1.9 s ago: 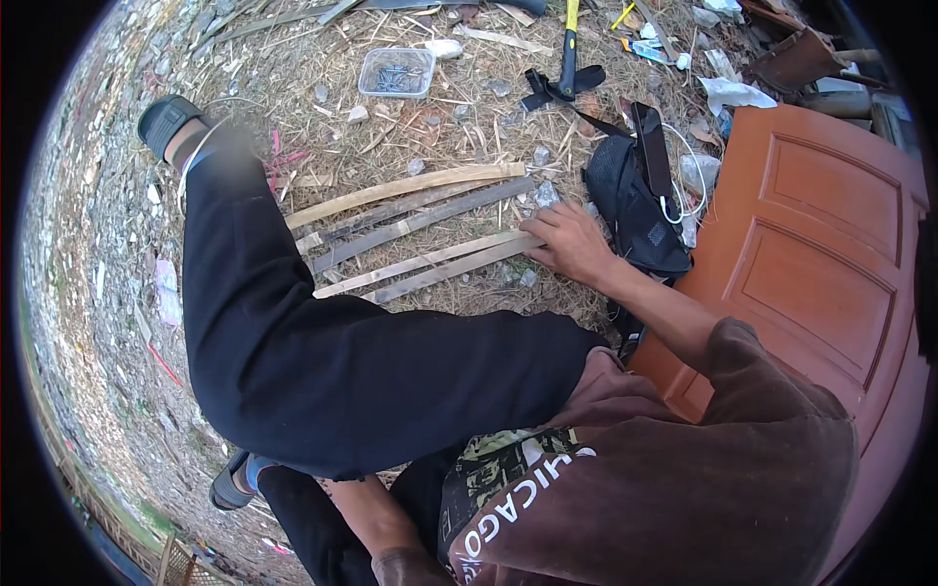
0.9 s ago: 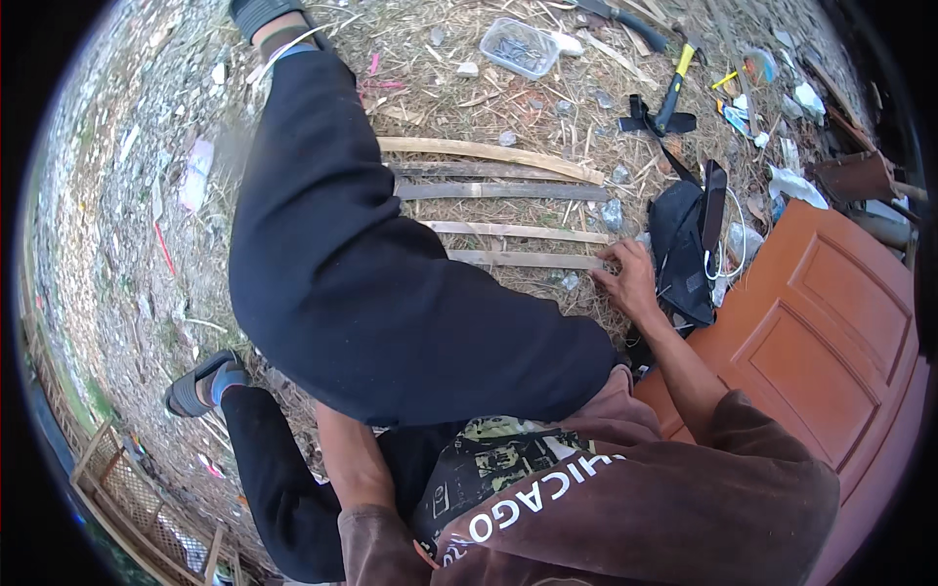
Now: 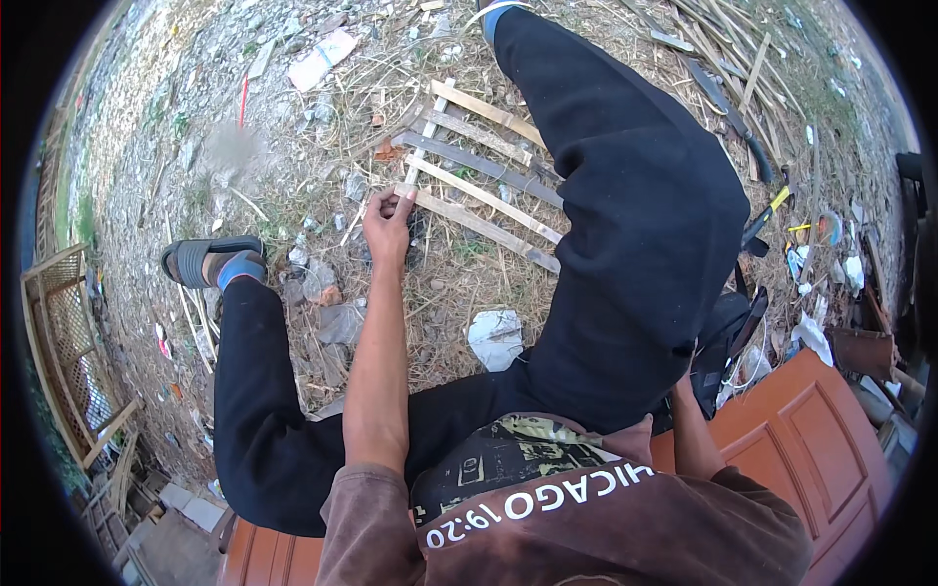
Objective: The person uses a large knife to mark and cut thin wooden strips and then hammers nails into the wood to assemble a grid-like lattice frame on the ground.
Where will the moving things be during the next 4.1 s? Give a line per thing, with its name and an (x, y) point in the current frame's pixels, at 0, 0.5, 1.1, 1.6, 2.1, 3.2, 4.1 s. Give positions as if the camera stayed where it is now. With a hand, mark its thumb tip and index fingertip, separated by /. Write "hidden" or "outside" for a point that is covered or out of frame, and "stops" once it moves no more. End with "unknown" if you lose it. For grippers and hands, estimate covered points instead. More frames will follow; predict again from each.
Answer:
loose tan wooden strip: (487, 229) (589, 294) (588, 297) (586, 303) (581, 302) (490, 234) (490, 234)
small metal nail: hidden hidden hidden hidden hidden (524, 13) (377, 195)
left hand: (410, 194)/(397, 191) (385, 211)/(379, 199) (385, 210)/(376, 196) (375, 218)/(369, 205) (368, 213)/(366, 202) (331, 136)/(313, 125) (381, 199)/(377, 197)
right hand: (658, 330)/(660, 321) (637, 331)/(651, 319) (731, 236)/(738, 234) (726, 167)/(734, 164) (664, 132)/(663, 135) (542, 21)/(537, 9) (478, 159)/(486, 135)

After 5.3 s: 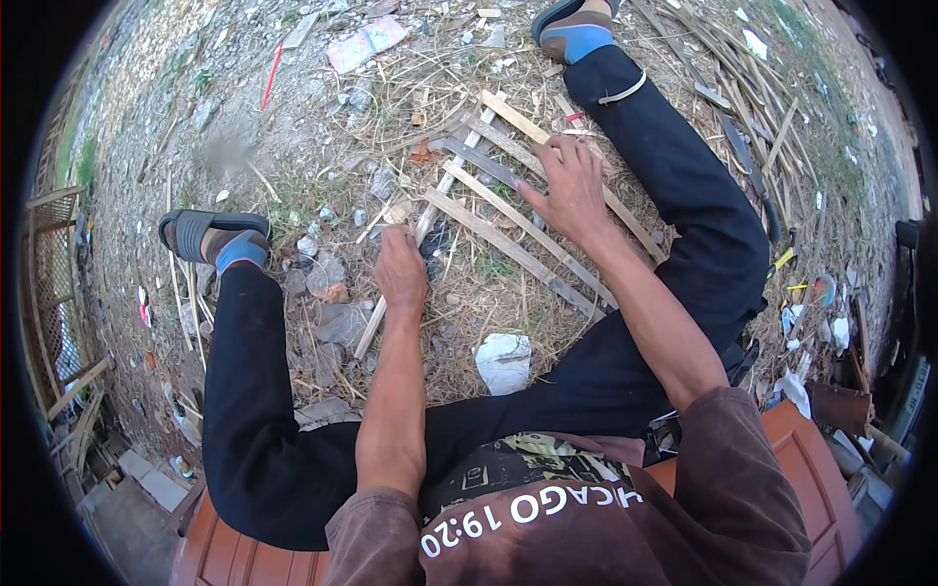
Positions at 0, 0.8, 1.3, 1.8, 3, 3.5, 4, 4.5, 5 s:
loose tan wooden strip: (516, 253) (499, 165) (506, 145) (506, 147) (548, 208) (545, 201) (542, 200) (590, 299) (580, 261)
partly assembled wooden lattice frame: (509, 177) (545, 152) (552, 146) (562, 157) (564, 161) (565, 160) (565, 160) (561, 150) (561, 150)
left hand: (410, 232)/(405, 233) (429, 170)/(421, 169) (439, 156)/(427, 159) (452, 149)/(444, 146) (502, 174)/(495, 172) (503, 176)/(494, 173) (499, 173)/(491, 169) (468, 175)/(474, 161) (467, 168)/(469, 159)
right hand: (522, 186)/(539, 154) (508, 193)/(523, 188) (521, 180)/(532, 168) (521, 178)/(518, 155) (584, 216)/(585, 210) (569, 232)/(569, 232) (569, 234)/(569, 234) (573, 463)/(593, 447) (623, 341)/(635, 329)

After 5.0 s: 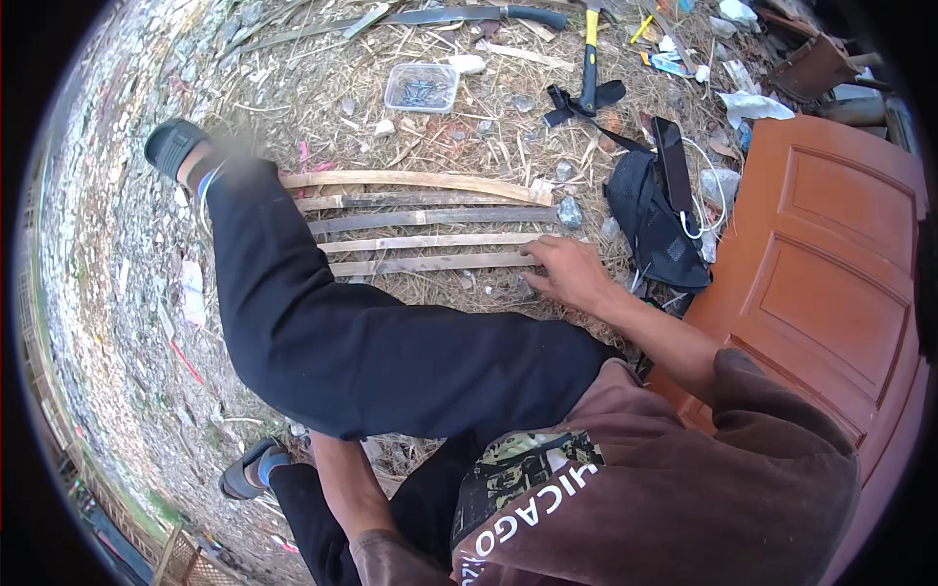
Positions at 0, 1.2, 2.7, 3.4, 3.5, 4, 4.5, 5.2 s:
hammer with yellow and black handle: (591, 47) (591, 47) (284, 205) (310, 257) (310, 255) (302, 261) (301, 264) (307, 253)
loose tan wooden strip: (425, 264) (360, 265) (366, 254) (351, 256) stops
left hand: (306, 292)/(302, 286) (314, 280)/(308, 279) (275, 260)/(272, 259) (283, 262)/(275, 262) (283, 259)/(274, 259) (286, 262)/(281, 262) (282, 259)/(279, 260) (278, 259)/(277, 259)
right hand: (528, 275)/(529, 254) (531, 267)/(520, 252) (313, 234)/(312, 203) (344, 272)/(335, 249) (344, 270)/(336, 247) (337, 274)/(326, 252) (332, 276)/(321, 252) (332, 270)/(326, 246)

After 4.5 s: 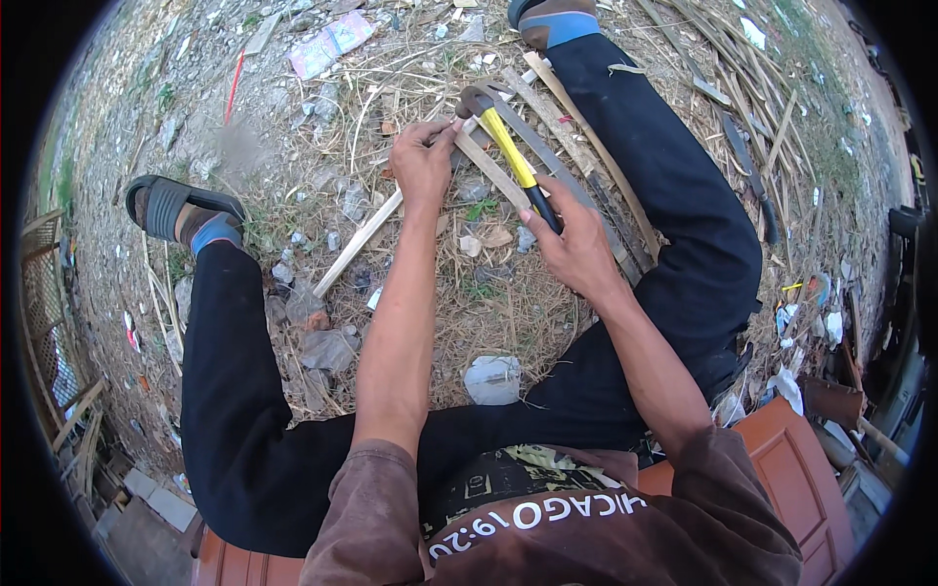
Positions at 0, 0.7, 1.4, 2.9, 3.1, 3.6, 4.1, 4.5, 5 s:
loose tan wooden strip: (510, 190) (506, 188) (492, 183) (492, 178) (490, 174) (491, 173) stops

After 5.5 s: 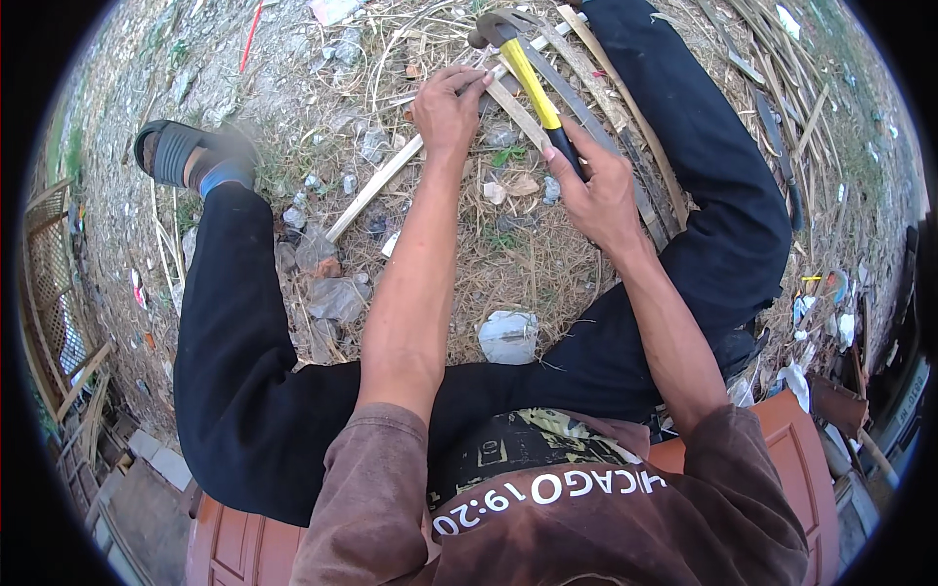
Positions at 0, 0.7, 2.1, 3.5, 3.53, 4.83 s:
hammer with yellow and black handle: (544, 111) (538, 124) (542, 122) (550, 122) (551, 123) (547, 131)
right hand: (549, 152)/(556, 124) (546, 159)/(555, 135) (550, 157)/(554, 135) (550, 153)/(546, 160) (550, 153)/(546, 160) (556, 159)/(560, 133)

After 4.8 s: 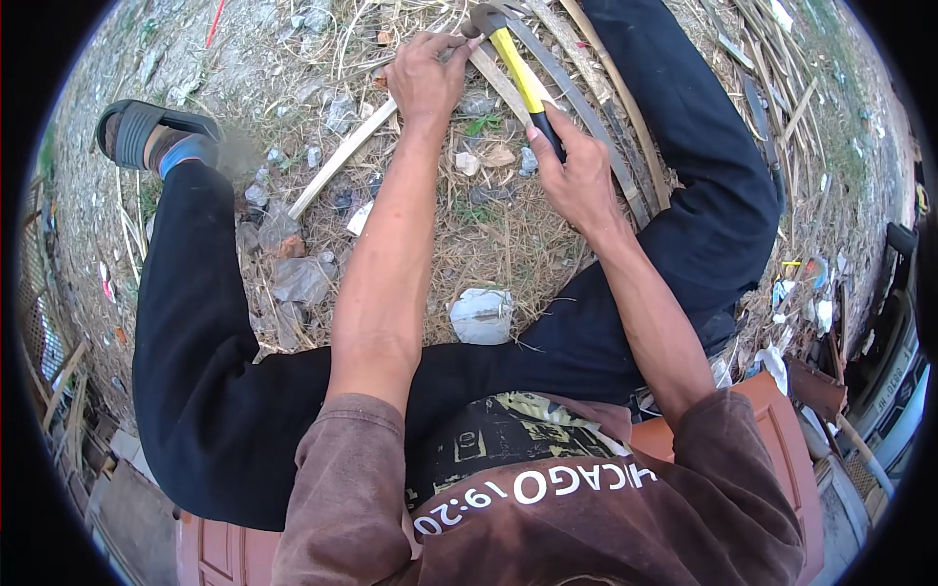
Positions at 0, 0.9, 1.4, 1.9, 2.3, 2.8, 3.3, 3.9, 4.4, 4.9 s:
hammer with yellow and black handle: (529, 97) (541, 89) (525, 98) (530, 96) (538, 89) (528, 101) (561, 71) (560, 72) (531, 86) (580, 72)
loose tan wooden strip: (519, 108) (527, 114) (511, 101) (519, 104) (526, 114) (516, 101) (541, 125) (541, 123) (519, 98) (547, 137)
left hand: (473, 44)/(456, 40) (476, 42)/(458, 38) (472, 41)/(456, 37) (475, 44)/(459, 41) (478, 40)/(460, 37) (476, 41)/(459, 38) (478, 40)/(461, 39) (479, 39)/(457, 39) (470, 38)/(449, 38) (501, 59)/(455, 33)
right hand: (538, 126)/(543, 100) (541, 124)/(548, 97) (534, 126)/(539, 98) (536, 127)/(541, 102) (542, 119)/(545, 93) (539, 123)/(544, 98) (550, 109)/(557, 86) (545, 107)/(553, 82) (534, 110)/(542, 83) (572, 106)/(577, 83)

